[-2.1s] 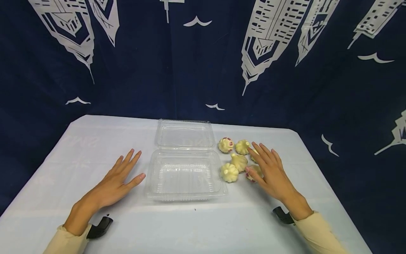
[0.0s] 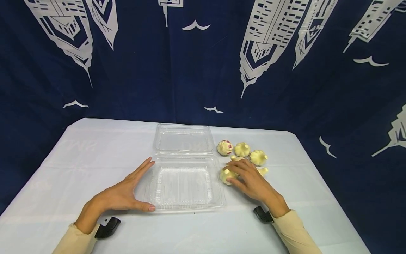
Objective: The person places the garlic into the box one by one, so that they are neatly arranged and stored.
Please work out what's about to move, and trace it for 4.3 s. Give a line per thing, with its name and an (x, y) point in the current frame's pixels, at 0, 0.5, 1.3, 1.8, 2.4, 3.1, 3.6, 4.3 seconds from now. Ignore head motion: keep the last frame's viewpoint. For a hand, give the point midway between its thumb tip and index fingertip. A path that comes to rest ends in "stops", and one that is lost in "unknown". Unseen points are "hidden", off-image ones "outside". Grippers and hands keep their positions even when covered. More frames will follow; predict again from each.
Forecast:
cream garlic bulb: (228, 176) (230, 171) (223, 163) (211, 162) (193, 165) (177, 170) (170, 172) (166, 172)
right hand: (233, 175) (235, 170) (227, 160) (215, 159) (196, 162) (180, 166) (172, 167) (167, 166)

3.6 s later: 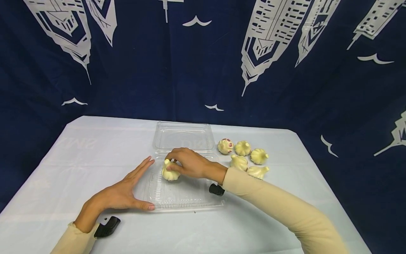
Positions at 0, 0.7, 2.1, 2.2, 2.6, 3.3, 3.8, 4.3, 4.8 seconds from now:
right hand: (172, 166) (167, 165) (168, 161) (169, 161) (179, 159) (211, 148) (233, 150) (241, 153) (244, 158)

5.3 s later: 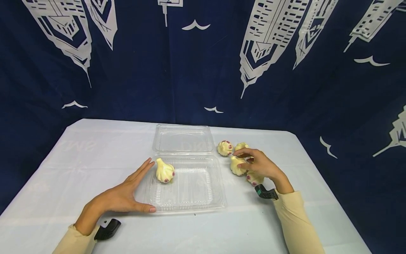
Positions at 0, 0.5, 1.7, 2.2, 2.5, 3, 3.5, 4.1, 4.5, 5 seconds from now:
cream garlic bulb: (238, 166) (238, 166) (237, 164) (235, 160) (234, 159) (228, 158) (223, 157) (213, 162) (203, 168) (189, 177)
right hand: (242, 161) (242, 162) (241, 159) (241, 156) (240, 154) (234, 153) (230, 152) (219, 157) (209, 162) (193, 170)

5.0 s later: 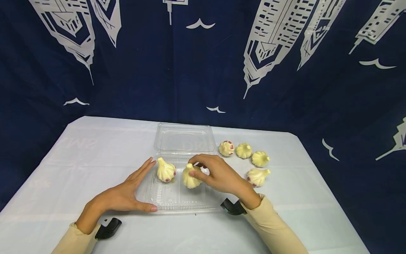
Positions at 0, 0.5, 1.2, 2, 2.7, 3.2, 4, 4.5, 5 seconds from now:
cream garlic bulb: (192, 177) (181, 184) (166, 195) stops
right hand: (195, 170) (183, 180) (168, 189) (167, 187) (184, 173) (207, 163) (238, 160) (254, 164) (259, 169)

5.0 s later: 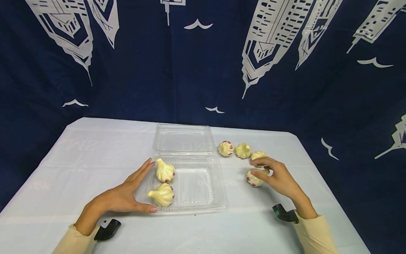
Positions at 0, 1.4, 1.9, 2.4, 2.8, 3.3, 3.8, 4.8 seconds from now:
cream garlic bulb: (255, 178) (255, 177) (255, 176) (254, 176) (254, 176) (253, 177) (250, 175) (237, 165)
right hand: (258, 168) (257, 174) (256, 177) (256, 176) (255, 176) (254, 176) (251, 175) (239, 164)

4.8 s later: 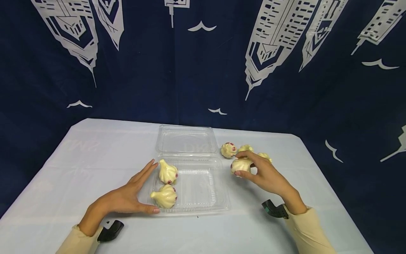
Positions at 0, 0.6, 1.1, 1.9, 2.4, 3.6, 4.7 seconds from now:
cream garlic bulb: (240, 167) (229, 166) (218, 166) (195, 167) (185, 174) stops
right hand: (242, 166) (229, 167) (218, 167) (196, 167) (185, 171) (187, 168) (190, 163)

